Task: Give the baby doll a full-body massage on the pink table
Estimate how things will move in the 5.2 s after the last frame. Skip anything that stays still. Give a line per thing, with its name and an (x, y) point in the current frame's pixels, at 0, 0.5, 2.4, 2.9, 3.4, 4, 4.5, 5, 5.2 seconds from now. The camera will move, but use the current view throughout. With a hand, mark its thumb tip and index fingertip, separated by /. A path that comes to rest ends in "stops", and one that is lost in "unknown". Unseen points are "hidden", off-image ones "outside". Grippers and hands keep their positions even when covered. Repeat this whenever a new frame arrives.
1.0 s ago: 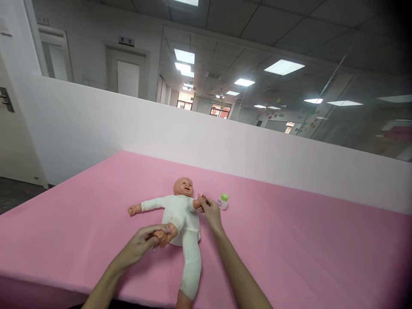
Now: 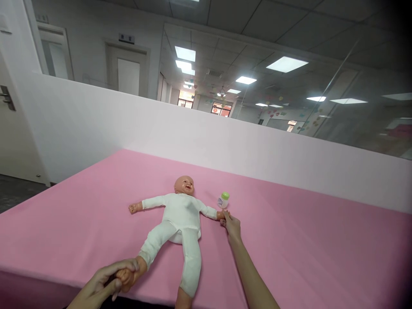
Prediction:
left hand: (121, 275)/(135, 265) (162, 228)/(169, 228) (141, 210)/(136, 214) (145, 196)/(141, 195) (147, 189)/(144, 190) (182, 204)/(184, 205) (148, 194)/(145, 196) (165, 192)/(163, 190) (183, 200)/(182, 200)

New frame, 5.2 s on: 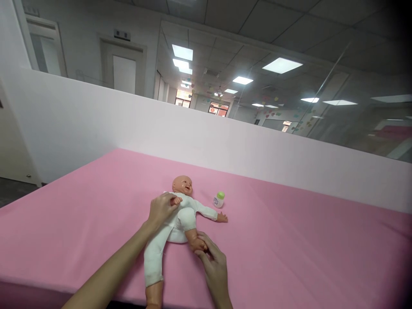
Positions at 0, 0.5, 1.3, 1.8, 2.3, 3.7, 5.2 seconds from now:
left hand: (178, 200)/(177, 200) (152, 195)/(151, 195) (176, 202)/(174, 203) (154, 194)/(152, 196) (140, 193)/(139, 195) (142, 190)/(141, 193) (155, 192)/(153, 192)
right hand: (197, 247)/(197, 235) (211, 264)/(211, 250) (198, 252)/(197, 238) (206, 264)/(205, 248) (210, 286)/(209, 271) (208, 284)/(208, 269) (202, 275)/(202, 261)

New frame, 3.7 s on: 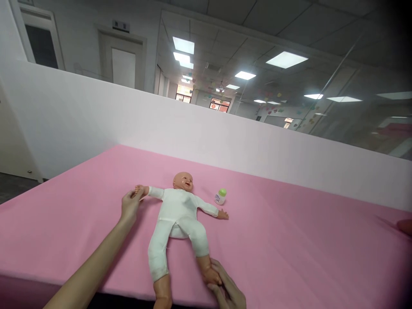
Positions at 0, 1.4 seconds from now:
left hand: (145, 187)/(144, 190) (157, 189)/(155, 189)
right hand: (211, 280)/(211, 265) (205, 272)/(205, 258)

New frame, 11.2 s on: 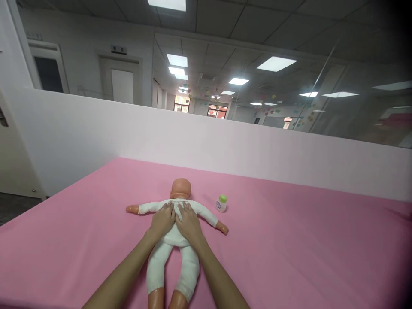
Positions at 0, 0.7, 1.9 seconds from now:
left hand: (173, 210)/(176, 207) (214, 201)/(216, 201) (184, 195)/(201, 195)
right hand: (178, 214)/(178, 204) (223, 202)/(217, 197) (189, 203)/(193, 188)

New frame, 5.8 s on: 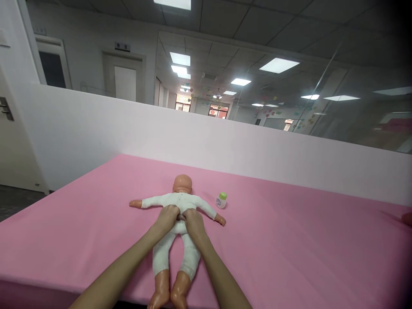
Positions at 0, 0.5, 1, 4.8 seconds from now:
left hand: (179, 215)/(177, 222) (180, 227)/(179, 233) (174, 198)/(177, 202) (175, 202)/(177, 204)
right hand: (185, 217)/(182, 223) (183, 225)/(181, 234) (188, 198)/(185, 199) unknown

